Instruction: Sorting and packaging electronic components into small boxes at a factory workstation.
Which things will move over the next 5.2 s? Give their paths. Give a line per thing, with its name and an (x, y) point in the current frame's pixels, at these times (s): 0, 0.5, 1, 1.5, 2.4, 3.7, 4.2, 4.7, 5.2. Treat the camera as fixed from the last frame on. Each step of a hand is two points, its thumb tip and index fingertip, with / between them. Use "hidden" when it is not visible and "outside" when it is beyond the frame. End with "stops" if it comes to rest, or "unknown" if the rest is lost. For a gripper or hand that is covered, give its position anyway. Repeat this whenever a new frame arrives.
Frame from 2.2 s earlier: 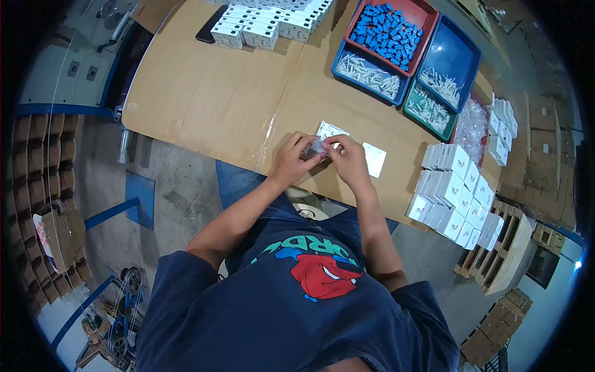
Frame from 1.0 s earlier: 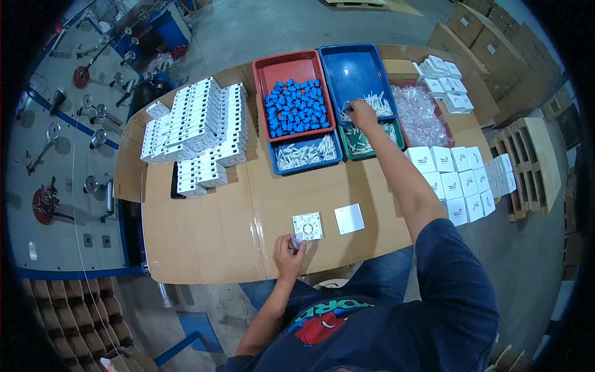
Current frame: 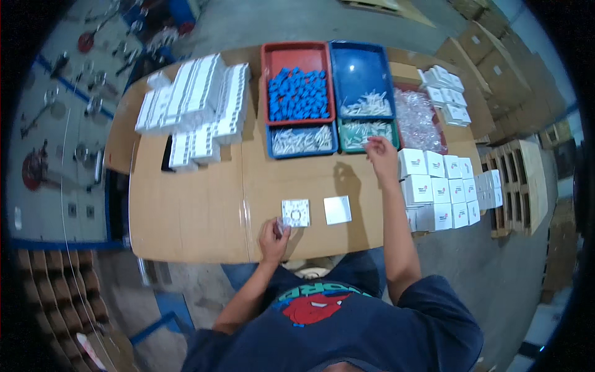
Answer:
small clear plastic bag: (280, 227) (290, 219) (291, 218) (283, 223) (284, 224) (282, 224) (280, 227) (280, 227) (290, 210)
small white wall plug: (366, 140) (304, 209) (301, 210) hidden hidden hidden hidden hidden hidden
small white wall plug: hidden hidden hidden hidden hidden hidden hidden (376, 96) (362, 161)
left hand: (287, 226)/(279, 220) (296, 224)/(285, 214) (297, 223)/(284, 214) (294, 224)/(281, 216) (295, 224)/(283, 217) (290, 223)/(281, 217) (288, 224)/(280, 220) (290, 225)/(281, 220) (296, 210)/(285, 203)
right hand: (365, 145)/(366, 143) (306, 209)/(307, 206) (304, 212)/(302, 211) (331, 153)/(330, 152) (331, 126)/(337, 126) (345, 149)/(344, 145) (369, 105)/(370, 103) (374, 95)/(376, 94) (366, 158)/(366, 152)

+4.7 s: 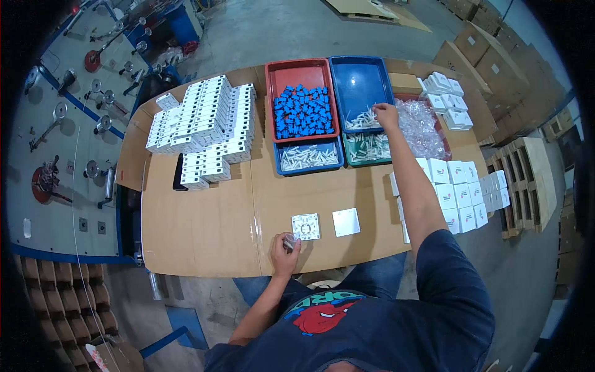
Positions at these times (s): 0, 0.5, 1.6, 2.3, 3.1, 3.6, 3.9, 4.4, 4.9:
small clear plastic bag: (289, 243) (298, 225) (314, 232) (323, 225) (319, 216) stops
small white wall plug: (375, 109) (364, 174) (319, 225) hidden hidden hidden hidden hidden hidden
left hand: (299, 240)/(290, 236) (304, 226)/(293, 220) (327, 236)/(316, 222) (318, 231)/(320, 223) (314, 225)/(313, 221) (313, 225)/(311, 223) (315, 227)/(311, 224) (318, 230)/(315, 221) (313, 226)/(310, 219)
right hand: (373, 108)/(375, 108) (368, 172)/(367, 166) (322, 228)/(323, 225) (333, 217)/(332, 215) (320, 229)/(322, 222) (320, 227)/(319, 219) (322, 227)/(319, 216) (323, 218)/(323, 218) (326, 218)/(324, 218)

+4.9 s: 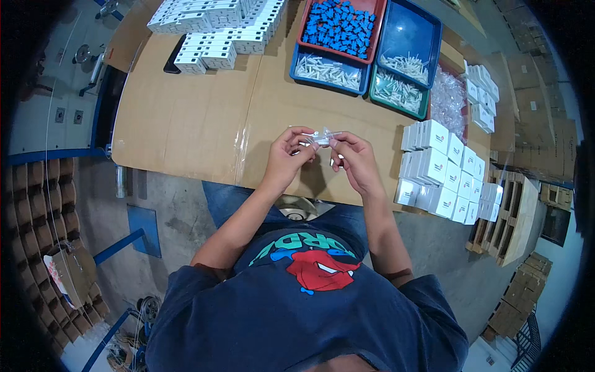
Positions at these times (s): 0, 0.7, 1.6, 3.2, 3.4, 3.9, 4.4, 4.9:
right hand: (333, 142)/(330, 140) (326, 142)/(328, 140) (323, 147)/(320, 145) (322, 150)/(321, 147) (323, 151)/(322, 147) (329, 147)/(327, 144) (331, 143)/(327, 141) (330, 142)/(329, 132)

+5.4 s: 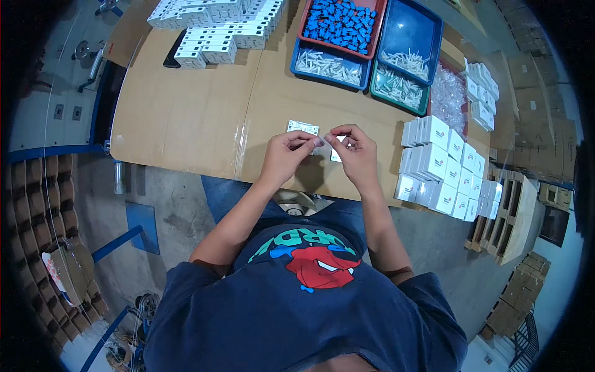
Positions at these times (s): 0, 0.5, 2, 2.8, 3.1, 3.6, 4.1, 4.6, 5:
left hand: (314, 142)/(317, 138) (316, 142)/(317, 143) (315, 138)/(315, 133) (302, 138)/(306, 135) (301, 137)/(304, 134) (305, 139)/(305, 136) (308, 142)/(308, 139) stops
right hand: (328, 139)/(331, 134) (328, 144)/(328, 140) (338, 144)/(335, 134) (324, 145)/(324, 141) (324, 143)/(326, 142) (321, 146)/(321, 143) (319, 145)/(320, 144) stops

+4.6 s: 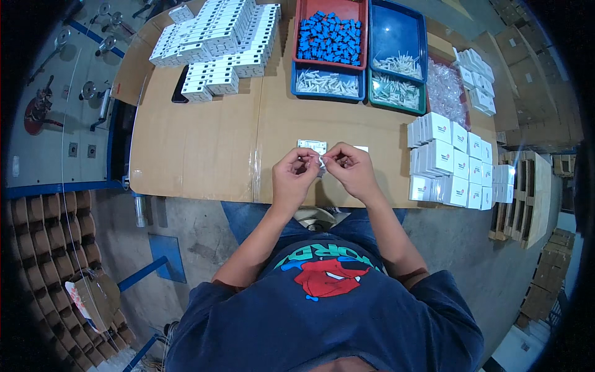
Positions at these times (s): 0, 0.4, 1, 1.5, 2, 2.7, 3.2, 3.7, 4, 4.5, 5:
small clear plastic bag: (321, 166) (322, 166) (322, 164) (323, 163) (320, 159) (323, 166) (327, 167) (325, 166) (337, 160) (334, 174) (317, 164)
left hand: (316, 159)/(316, 153) (317, 159)/(318, 154) (319, 161)/(318, 155) (319, 161)/(317, 158) (314, 157)/(317, 155) (316, 160)/(317, 157) (324, 162)/(324, 155) (322, 155)/(323, 151) (329, 164)/(329, 155) (323, 166)/(334, 171) (311, 166)/(314, 162)
right hand: (324, 161)/(324, 160) (325, 161)/(325, 160) (325, 162)/(326, 162) (327, 163)/(328, 162) (326, 156)/(329, 156) (334, 156)/(329, 154) (334, 160)/(330, 156) (333, 155)/(332, 155) (346, 153)/(342, 150) (346, 170)/(337, 166) (324, 166)/(323, 161)

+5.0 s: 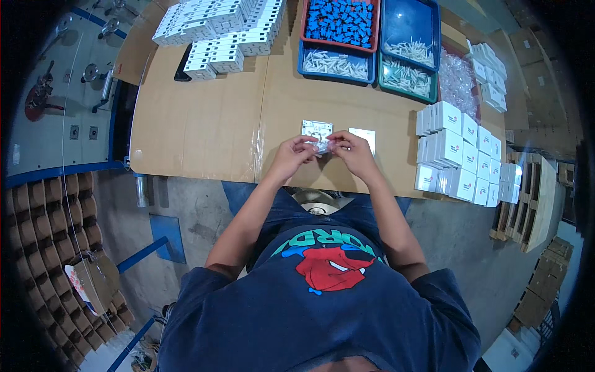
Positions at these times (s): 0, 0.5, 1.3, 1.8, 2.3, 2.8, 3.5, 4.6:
white square cover plate: (363, 140) (363, 140) (363, 140) (363, 140) (363, 140) (363, 140) (363, 140) (362, 123)
left hand: (315, 147)/(319, 144) (311, 140)/(310, 135) (310, 143)/(307, 139) (312, 150)/(310, 143) (313, 149)/(314, 143) (316, 155)/(314, 144) (315, 158)/(310, 137) (320, 158)/(302, 125)
right hand: (330, 148)/(328, 143) (323, 141)/(324, 137) (326, 143)/(326, 140) (328, 150)/(328, 146) (328, 147)/(324, 143) (328, 147)/(324, 145) (329, 146)/(328, 141) (362, 145)/(374, 137)

